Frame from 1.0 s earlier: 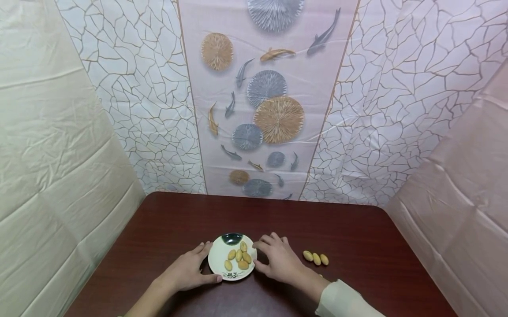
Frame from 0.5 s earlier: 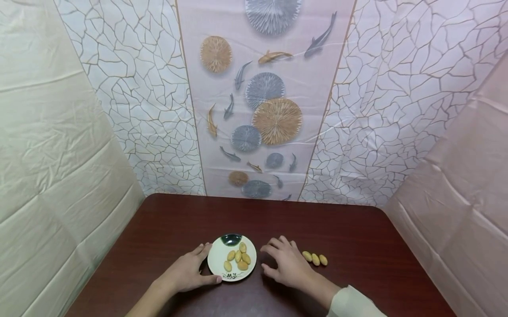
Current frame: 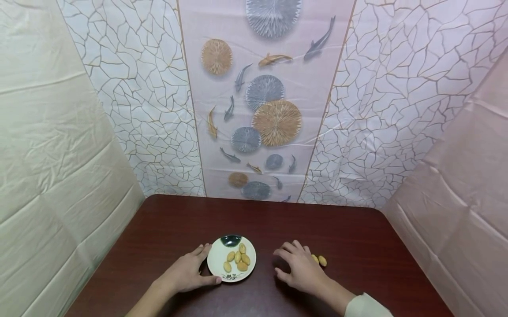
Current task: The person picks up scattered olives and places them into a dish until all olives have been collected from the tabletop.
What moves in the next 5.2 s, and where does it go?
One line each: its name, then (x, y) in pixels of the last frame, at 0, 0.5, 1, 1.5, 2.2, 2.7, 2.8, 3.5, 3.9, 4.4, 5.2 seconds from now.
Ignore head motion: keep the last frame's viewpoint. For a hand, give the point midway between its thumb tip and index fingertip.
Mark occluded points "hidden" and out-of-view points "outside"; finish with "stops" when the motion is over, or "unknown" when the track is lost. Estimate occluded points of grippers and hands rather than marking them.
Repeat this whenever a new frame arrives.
yellow olive: hidden hidden hidden hidden (305, 257) (306, 257) (306, 257) (294, 258) (283, 261) (275, 261) (259, 256)
right hand: (278, 260) (287, 260) (295, 262) (302, 262) (308, 259) (307, 257) (306, 257) (293, 258) (284, 261) (275, 261) (259, 256)

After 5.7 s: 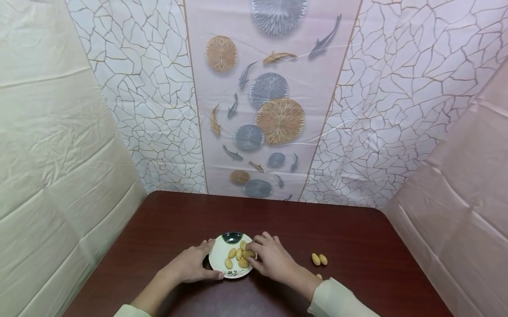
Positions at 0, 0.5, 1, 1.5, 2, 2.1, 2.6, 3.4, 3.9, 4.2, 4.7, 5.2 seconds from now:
yellow olive: (250, 254) (242, 254) (233, 253) (226, 253) stops
right hand: (252, 254) (244, 254) (234, 254) (228, 254) (226, 255) (226, 255) (225, 254) (236, 256) (247, 256) (254, 256) (263, 256) (277, 256)

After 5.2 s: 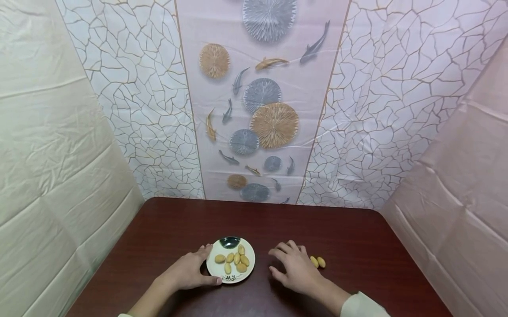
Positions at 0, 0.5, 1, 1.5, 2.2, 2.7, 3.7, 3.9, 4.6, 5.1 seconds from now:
yellow olive: (314, 262) (314, 262) (314, 262) (314, 262) (314, 262) (313, 263) (306, 262) (303, 262) (290, 262) (280, 261)
right hand: (274, 259) (285, 258) (295, 258) (303, 260) (312, 261) (312, 262) (304, 261) (302, 261) (290, 261) (280, 260)

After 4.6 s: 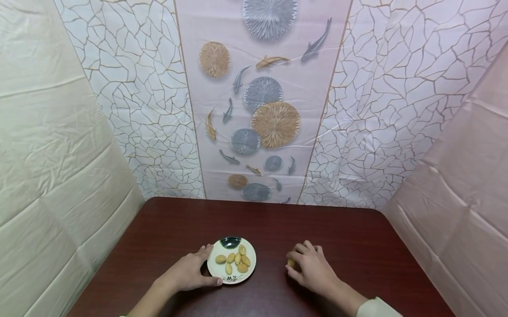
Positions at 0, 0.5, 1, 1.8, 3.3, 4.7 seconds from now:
yellow olive: (291, 262) (282, 262) (274, 261) (264, 260) (244, 252) (234, 246)
right hand: (291, 261) (281, 261) (274, 261) (264, 260) (247, 251) (236, 249)

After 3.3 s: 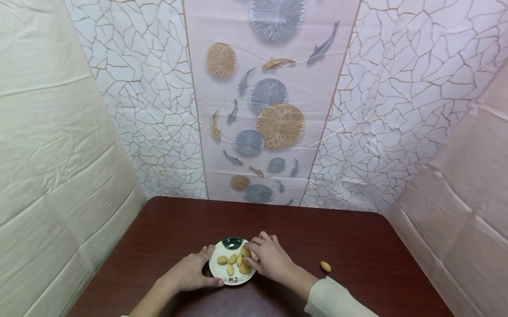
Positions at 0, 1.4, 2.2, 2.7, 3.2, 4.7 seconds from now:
yellow olive: (247, 253) (236, 247) stops
right hand: (250, 253) (238, 250) (237, 249) (237, 249) (238, 247) (259, 256)

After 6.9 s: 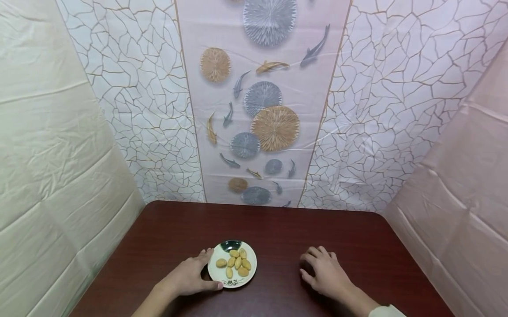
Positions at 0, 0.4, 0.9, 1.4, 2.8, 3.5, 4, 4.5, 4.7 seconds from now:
yellow olive: hidden hidden hidden hidden (293, 261) (272, 260) (262, 263) (252, 262) (247, 262)
right hand: (304, 264) (311, 262) (316, 262) (321, 261) (291, 259) (271, 259) (261, 261) (252, 261) (248, 261)

